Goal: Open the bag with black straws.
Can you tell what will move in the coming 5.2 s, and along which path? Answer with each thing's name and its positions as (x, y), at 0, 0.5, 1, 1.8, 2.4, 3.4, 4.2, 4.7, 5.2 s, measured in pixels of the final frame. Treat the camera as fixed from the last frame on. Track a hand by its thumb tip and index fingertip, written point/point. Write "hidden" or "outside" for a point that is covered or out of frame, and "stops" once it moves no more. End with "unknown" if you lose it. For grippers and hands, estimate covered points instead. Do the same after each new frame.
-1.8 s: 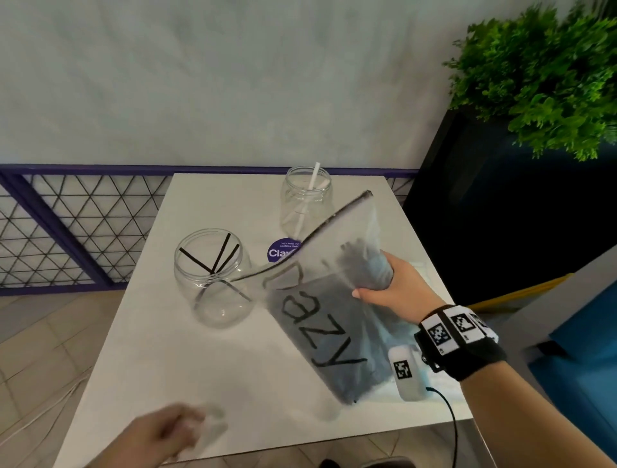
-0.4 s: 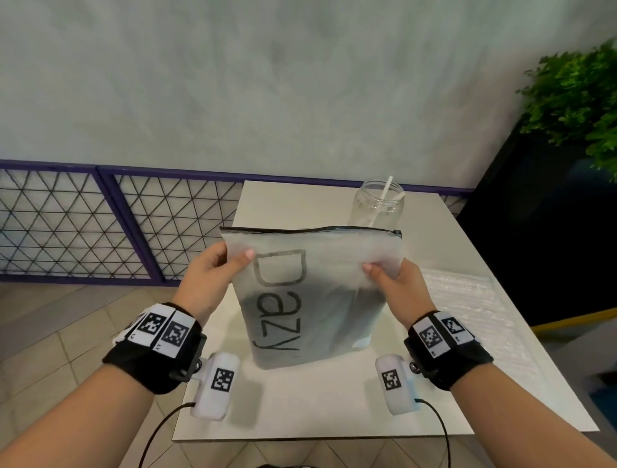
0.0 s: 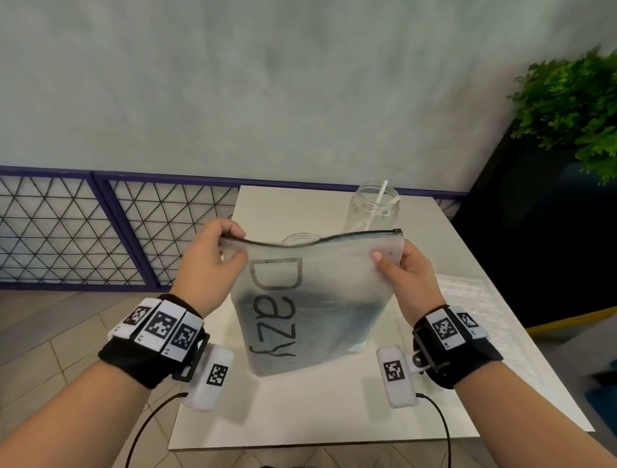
translucent Dazy zip bag of black straws: (310, 301) (335, 309) (339, 316) (337, 288) (341, 292) (334, 299) (329, 303) (330, 308) (328, 309)
left hand: (247, 249)/(244, 233) (353, 243)/(354, 234) (377, 230)/(371, 229) (287, 250)/(287, 227) (321, 269)/(333, 267) (306, 304)/(307, 276) (314, 325)/(301, 302) (290, 317)/(301, 316) (317, 331)/(314, 323)
right hand: (372, 248)/(374, 250) (396, 237)/(393, 240) (387, 238)/(389, 238) (424, 232)/(429, 233) (376, 268)/(383, 229) (381, 258)/(373, 255) (372, 300)/(368, 289) (360, 312)/(368, 326) (353, 312)/(355, 310)

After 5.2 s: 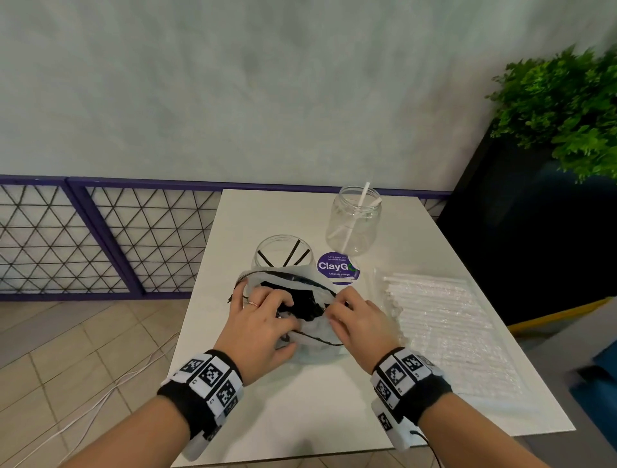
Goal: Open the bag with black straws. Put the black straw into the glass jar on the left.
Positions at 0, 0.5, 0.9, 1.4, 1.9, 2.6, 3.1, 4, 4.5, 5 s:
translucent Dazy zip bag of black straws: (304, 318) (305, 319) (304, 318) (302, 318) (298, 321) (299, 329) (305, 338) (299, 341) (290, 342) (287, 343)
left hand: (291, 341)/(290, 333) (296, 331)/(288, 328) (286, 328)/(288, 315) (293, 335)/(289, 333) (286, 329)/(280, 261) (280, 321)/(273, 291) (305, 348)/(307, 270) (288, 340)/(292, 282) (290, 331)/(287, 281) (290, 305)/(285, 284)
right hand: (330, 320)/(331, 319) (337, 332)/(341, 339) (327, 340)/(325, 340) (331, 344)/(323, 347) (299, 339)/(321, 285) (317, 319)/(317, 286) (310, 349)/(311, 294) (312, 348)/(319, 300) (281, 338)/(297, 284) (291, 326)/(296, 293)

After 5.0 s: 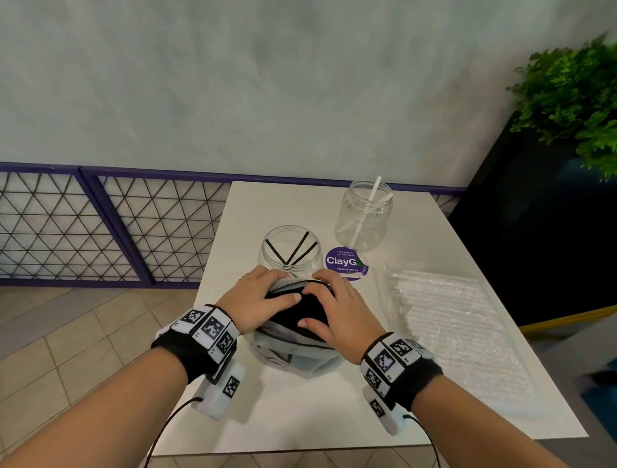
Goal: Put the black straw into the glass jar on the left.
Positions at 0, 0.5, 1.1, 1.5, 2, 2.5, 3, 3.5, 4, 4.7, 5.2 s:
translucent Dazy zip bag of black straws: (294, 338) (295, 333) (294, 333) (293, 336) (296, 335) (286, 338) (290, 341) (294, 340) (306, 346) (304, 337) (310, 344)
left hand: (298, 300)/(293, 278) (287, 276)/(284, 286) (278, 280)/(286, 278) (275, 286)/(282, 288) (276, 281)/(282, 283) (266, 291)/(262, 313) (277, 315)/(266, 297) (259, 366)/(266, 359) (325, 329)/(309, 252) (318, 310)/(314, 282) (314, 309)/(316, 289)
right hand: (299, 321)/(304, 288) (297, 333)/(307, 282) (291, 338)/(300, 271) (300, 341)/(304, 301) (306, 344)/(310, 308) (293, 328)/(287, 281) (289, 315)/(287, 280) (295, 309)/(294, 279) (304, 291)/(298, 270) (311, 355)/(306, 350) (318, 399)/(320, 381)

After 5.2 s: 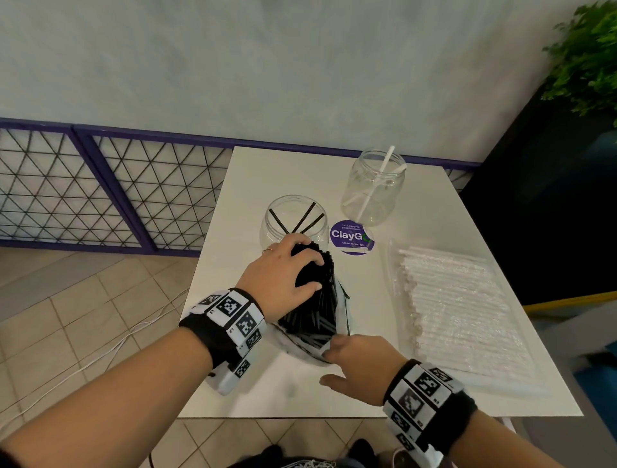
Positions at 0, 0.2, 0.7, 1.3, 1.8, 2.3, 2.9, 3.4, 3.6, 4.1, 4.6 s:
translucent Dazy zip bag of black straws: (313, 318) (313, 317) (303, 308) (298, 309) (304, 309) (301, 313) (300, 314) (299, 319) (297, 322) (293, 319) (280, 313)
bundle of black straws: hidden hidden hidden hidden hidden hidden hidden hidden (348, 275) (381, 240) (345, 164)
left hand: (319, 284)/(322, 263) (319, 283)/(320, 263) (309, 272)/(312, 256) (309, 278)/(311, 255) (309, 307)/(315, 262) (307, 307)/(311, 266) (304, 346)/(283, 263) (283, 317)/(274, 294) (270, 310)/(264, 294) (259, 304)/(257, 296) (249, 299)/(241, 292)
right hand: (320, 372)/(322, 355) (324, 336)/(338, 357) (289, 340)/(314, 306) (305, 316)/(314, 319) (323, 299)/(337, 258) (307, 308)/(320, 285) (310, 306)/(314, 282) (309, 301)/(328, 280) (319, 286)/(329, 273) (375, 209)/(381, 210) (343, 131)/(349, 131)

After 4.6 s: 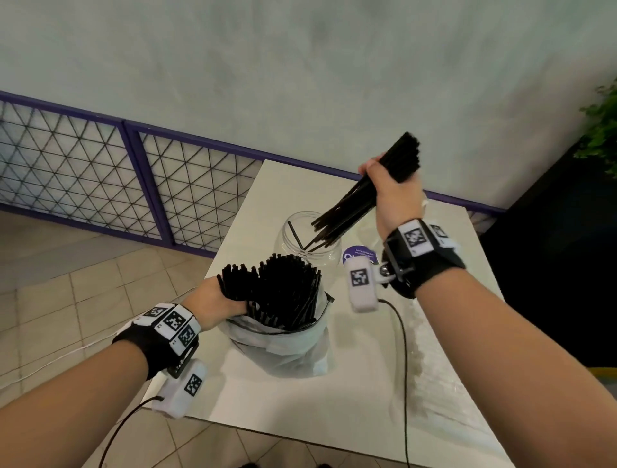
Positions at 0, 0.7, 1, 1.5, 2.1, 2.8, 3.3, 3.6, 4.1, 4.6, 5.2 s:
translucent Dazy zip bag of black straws: (281, 326) (278, 329) (280, 336) (277, 339) (276, 341) (277, 340) (276, 337) (276, 338) (276, 336) (272, 332) (272, 331)
bundle of black straws: (366, 193) (316, 235) (316, 235) (316, 235) (316, 235) (316, 235) (316, 235) (316, 235) (316, 235) hidden hidden
bundle of black straws: hidden hidden hidden (324, 288) (335, 302) (331, 304) (341, 295) (347, 290) (389, 201) (318, 214) (309, 227)
left hand: (254, 306)/(248, 298) (253, 312)/(250, 301) (257, 321)/(257, 304) (255, 318)/(253, 298) (254, 318)/(249, 301) (252, 319)/(247, 307) (252, 317)/(246, 307) (251, 317)/(245, 306) (252, 313)/(247, 302) (250, 312)/(246, 302) (248, 310)/(244, 299)
right hand: (369, 162)/(374, 163) (322, 314)/(320, 282) (289, 332)/(314, 275) (299, 290)/(314, 282) (312, 300)/(325, 289) (308, 305)/(311, 300) (331, 278)/(330, 276) (341, 268)/(343, 265) (393, 172)/(400, 168) (311, 187)/(321, 183) (309, 243)/(326, 198)

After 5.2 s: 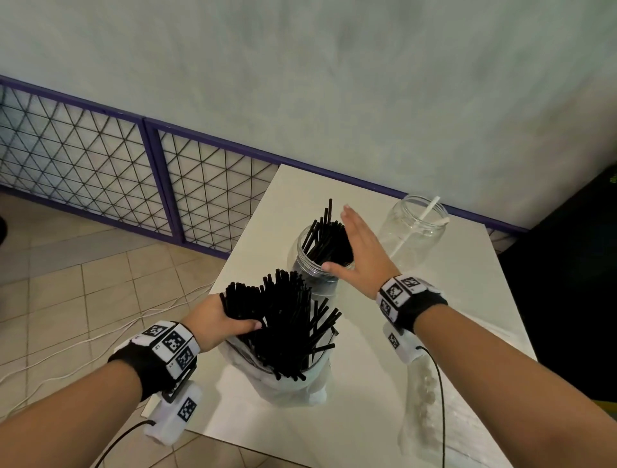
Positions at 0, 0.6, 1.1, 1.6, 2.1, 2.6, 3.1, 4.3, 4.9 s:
translucent Dazy zip bag of black straws: (281, 349) (282, 347) (282, 348) (279, 346) (278, 345) (279, 350) (275, 361) (276, 356) (278, 350)
bundle of black straws: (326, 241) (321, 248) (331, 247) (317, 250) (330, 251) (330, 250) (330, 250) (330, 250) hidden
bundle of black straws: hidden hidden hidden hidden hidden hidden (292, 308) (379, 270) (341, 214)
right hand: (325, 259)/(345, 212) (320, 234)/(323, 224) (347, 228)/(348, 220) (309, 235)/(307, 222) (334, 221)/(333, 218) (335, 328)/(338, 298) (272, 325)/(290, 300) (391, 229)/(398, 220) (342, 182)/(352, 180)

